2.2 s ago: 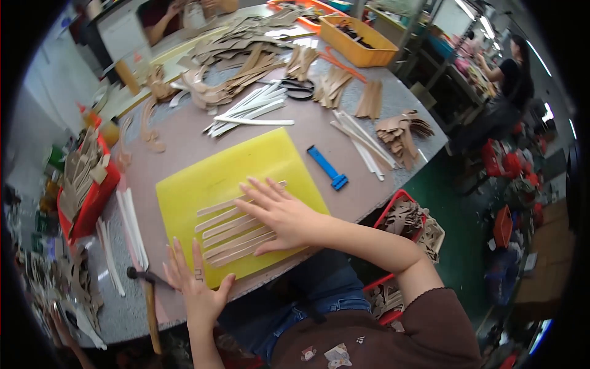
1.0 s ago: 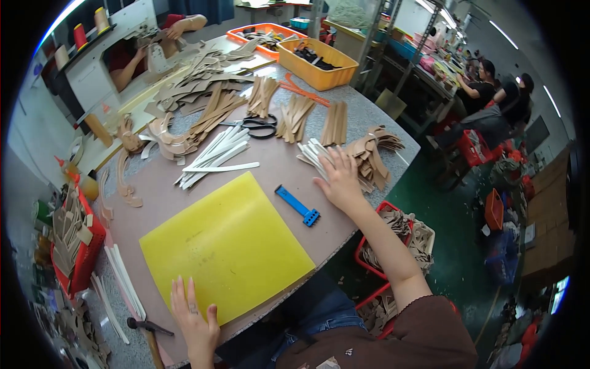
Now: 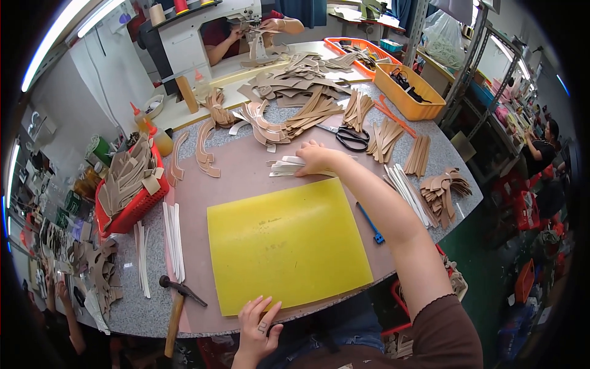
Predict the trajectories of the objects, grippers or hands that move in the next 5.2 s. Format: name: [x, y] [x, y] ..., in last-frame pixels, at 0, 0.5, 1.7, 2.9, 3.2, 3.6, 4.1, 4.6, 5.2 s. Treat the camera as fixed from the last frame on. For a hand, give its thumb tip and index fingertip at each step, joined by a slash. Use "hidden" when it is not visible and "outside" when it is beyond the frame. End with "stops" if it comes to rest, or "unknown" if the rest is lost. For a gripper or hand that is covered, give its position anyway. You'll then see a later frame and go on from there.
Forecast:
bunch of white strips: [297, 166] [273, 176] [274, 237] [278, 253] stops
left hand: [283, 325]/[279, 306] [287, 318]/[282, 298] [279, 299]/[264, 263] unknown
right hand: [299, 176]/[298, 159] [280, 185]/[279, 173] [349, 241]/[346, 220] [336, 268]/[327, 248] [319, 283]/[307, 260] [296, 248]/[286, 229] [287, 241]/[278, 223] [294, 268]/[288, 242] [282, 248]/[278, 225]

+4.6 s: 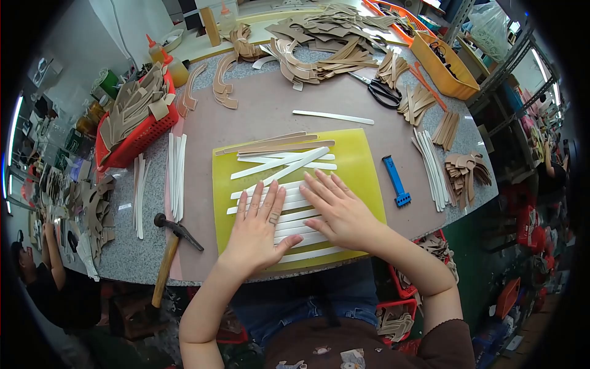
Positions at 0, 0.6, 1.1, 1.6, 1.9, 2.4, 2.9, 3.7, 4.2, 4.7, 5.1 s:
wooden-handled hammer: [170, 253] [170, 253] [170, 253] [170, 253] [170, 253] [170, 253] [170, 253] [170, 253] [170, 253] [172, 261] [187, 224]
blue metal hole punch: [395, 181] [395, 181] [395, 181] [395, 181] [395, 181] [395, 181] [395, 181] [395, 181] [395, 181] [393, 178] [377, 134]
left hand: [300, 237]/[283, 189] [290, 208]/[268, 169] [293, 202]/[272, 163] [286, 207]/[266, 168] [294, 196]/[274, 159] [298, 178]/[268, 148] [269, 174]/[244, 145] unknown
right hand: [307, 216]/[304, 187] [297, 192]/[296, 166] [291, 185]/[286, 165] [285, 144]/[285, 141] [285, 151]/[281, 148] [289, 145]/[283, 136] [309, 180]/[304, 150] unknown

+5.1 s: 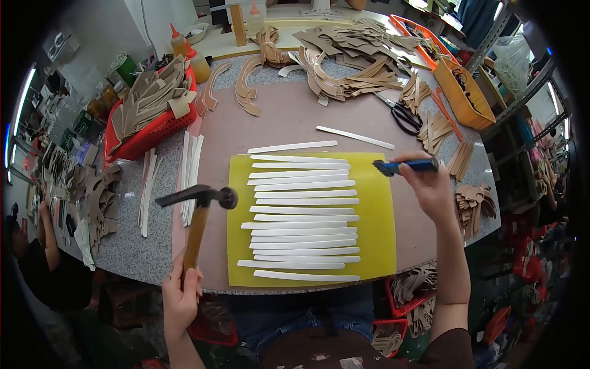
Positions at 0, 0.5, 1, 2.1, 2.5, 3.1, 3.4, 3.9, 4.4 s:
wooden-handled hammer: [196, 229] [236, 177] [236, 176] [220, 170] [239, 173] [240, 172] [235, 170] [194, 175] [236, 179]
blue metal hole punch: [406, 166] [271, 134] [272, 135] [273, 140] [283, 139] [276, 145] [274, 148] [276, 152] [285, 144]
left hand: [193, 272]/[191, 247] [224, 218]/[221, 187] [223, 219]/[221, 187] [208, 214]/[203, 179] [226, 218]/[228, 184] [225, 219]/[228, 185] [215, 210]/[214, 173] [197, 227]/[186, 187] [223, 226]/[226, 190]
right hand: [397, 169]/[393, 163] [275, 145]/[275, 143] [276, 148]/[277, 146] [273, 153]/[275, 149] [283, 146]/[285, 145] [278, 157]/[282, 155] [275, 158]/[280, 157] [275, 161]/[278, 159] [286, 146]/[286, 145]

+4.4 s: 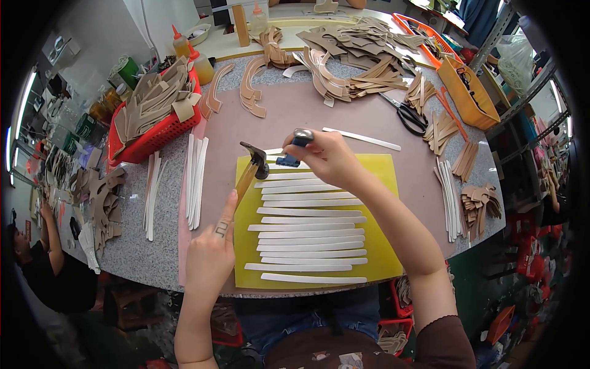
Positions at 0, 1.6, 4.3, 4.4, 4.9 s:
wooden-handled hammer: [244, 183] [197, 174] [246, 202] [246, 199] [214, 199]
blue metal hole punch: [295, 149] [283, 162] [290, 175] stops
left hand: [230, 229]/[233, 193] [211, 238]/[209, 200] [227, 250]/[232, 216] [224, 248]/[228, 213] [207, 254]/[201, 215]
right hand: [294, 149]/[294, 148] [283, 174]/[284, 172] [287, 185]/[289, 182] [288, 184]/[290, 181] [292, 186]/[293, 183]

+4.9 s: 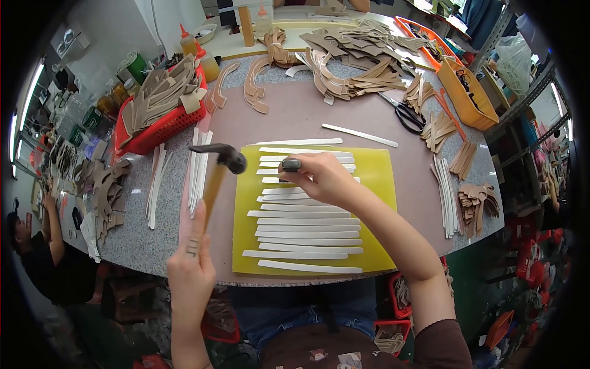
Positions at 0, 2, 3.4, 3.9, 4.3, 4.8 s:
wooden-handled hammer: [213, 186] [250, 199] [249, 205] [250, 204] [251, 203] [167, 171]
blue metal hole punch: [289, 168] [293, 172] [291, 179] stops
left hand: [204, 240]/[200, 201] [230, 249]/[237, 215] [232, 253]/[236, 222] unknown
right hand: [288, 177]/[289, 174] [288, 183]/[291, 180] [292, 188]/[290, 184] stops

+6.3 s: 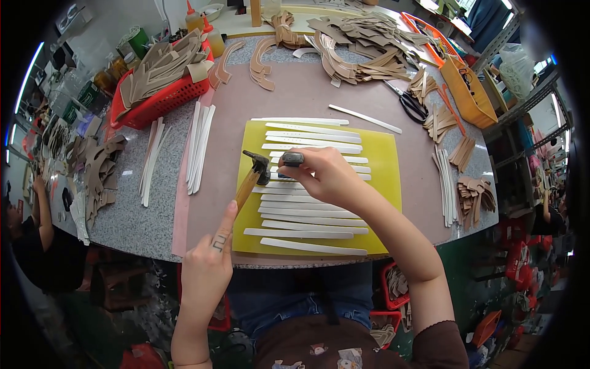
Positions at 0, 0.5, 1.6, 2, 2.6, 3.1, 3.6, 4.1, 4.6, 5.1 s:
wooden-handled hammer: [245, 188] [230, 173] [249, 194] [251, 193] [21, 195] [250, 191] [239, 207] [230, 205] [215, 206] [242, 213]
blue metal hole punch: [291, 162] [287, 165] [298, 167] [299, 170] [294, 171] [325, 161] [281, 175] [282, 178] [284, 179] [308, 180]
left hand: [225, 242]/[233, 207] [200, 233]/[189, 197] [227, 248]/[235, 212] [228, 247]/[236, 212] [138, 291]/[71, 241] [227, 243]/[235, 209] [220, 259]/[224, 226] [210, 255]/[212, 221] [196, 256]/[192, 220] [223, 260]/[225, 228]
right hand: [287, 173]/[289, 170] [286, 175]/[287, 172] [295, 177]/[296, 176] [295, 180]/[296, 177] [289, 181]/[293, 178] [325, 155]/[322, 155] [280, 183]/[281, 181] [278, 188]/[282, 184] [280, 190]/[279, 185] [304, 188]/[301, 186]

